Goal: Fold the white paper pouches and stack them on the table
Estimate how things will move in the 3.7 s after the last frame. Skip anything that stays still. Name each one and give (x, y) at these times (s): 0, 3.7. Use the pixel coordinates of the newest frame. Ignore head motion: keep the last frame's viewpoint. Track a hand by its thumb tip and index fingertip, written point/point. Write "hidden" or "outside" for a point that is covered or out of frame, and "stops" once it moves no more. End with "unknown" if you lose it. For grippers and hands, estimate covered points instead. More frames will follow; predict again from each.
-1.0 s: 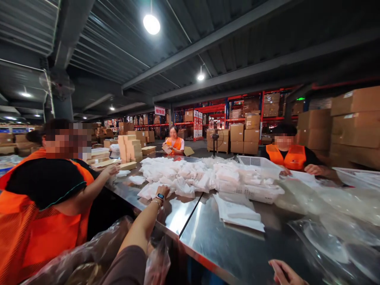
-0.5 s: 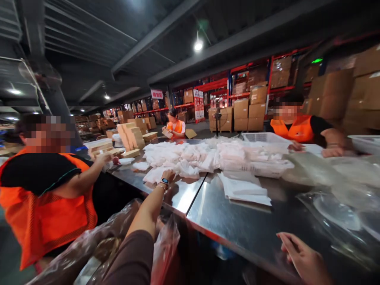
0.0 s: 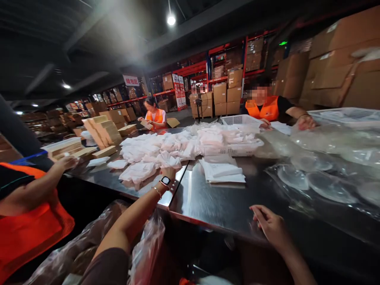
right hand: (252, 208)/(250, 211) (237, 185)/(236, 179)

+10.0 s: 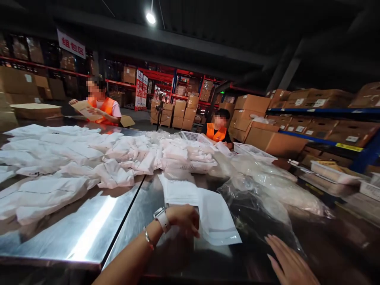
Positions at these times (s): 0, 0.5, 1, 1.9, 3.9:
white paper pouch: (216, 216) (218, 218) (220, 230) (220, 215) (218, 220)
left hand: (196, 238)/(196, 234) (205, 222)/(209, 218) (208, 241)/(219, 221) (206, 208)/(205, 220) (208, 219)/(220, 215)
right hand: (267, 255)/(264, 237) (227, 223)/(215, 217) (232, 245)/(216, 238) (239, 220)/(235, 230) (234, 217)/(229, 224)

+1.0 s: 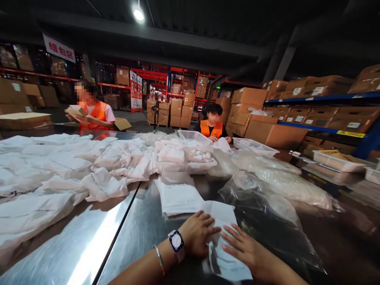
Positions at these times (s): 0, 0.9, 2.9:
white paper pouch: (224, 239) (223, 222) (221, 228)
left hand: (212, 253)/(222, 229) (207, 216)/(207, 230) (210, 230)/(222, 223)
right hand: (239, 255)/(221, 250) (244, 227)/(240, 237) (239, 223)/(234, 230)

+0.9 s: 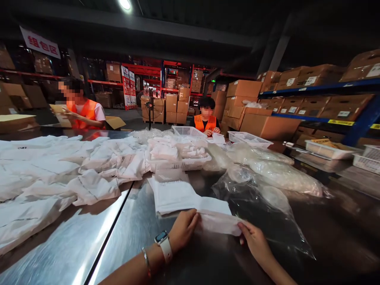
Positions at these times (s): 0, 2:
left hand: (200, 212)/(200, 226) (202, 226)/(215, 218)
right hand: (237, 221)/(234, 230) (232, 217)/(228, 224)

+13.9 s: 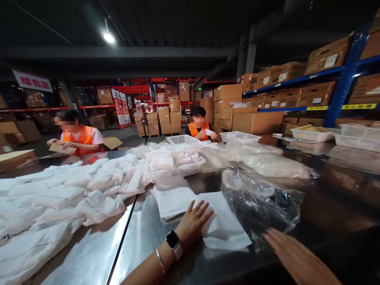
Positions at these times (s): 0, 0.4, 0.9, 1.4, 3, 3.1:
white paper pouch: (221, 221) (216, 221) (211, 225) (218, 233) (207, 243) (216, 246)
left hand: (204, 223)/(212, 211) (206, 234)/(214, 227) (207, 239)/(217, 226) (198, 243)/(213, 233) (183, 233)/(185, 228) (201, 233)/(206, 222)
right hand: (269, 242)/(249, 230) (237, 228)/(220, 224) (235, 245)/(221, 243) (237, 243)/(225, 243) (225, 234)/(226, 243) (226, 234)/(227, 243)

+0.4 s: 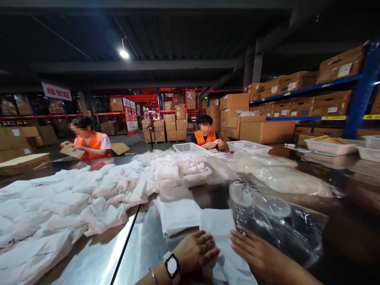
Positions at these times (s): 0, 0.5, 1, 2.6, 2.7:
white paper pouch: (223, 244) (218, 249) (226, 260) (214, 270) (224, 277)
left hand: (212, 259)/(221, 251) (214, 267)/(224, 251) (203, 270)/(220, 259) (186, 256)/(188, 249) (207, 259)/(212, 244)
right hand: (249, 255)/(228, 248) (246, 277)/(230, 273) (249, 275)/(234, 274) (235, 261)/(235, 273) (235, 262)/(237, 273)

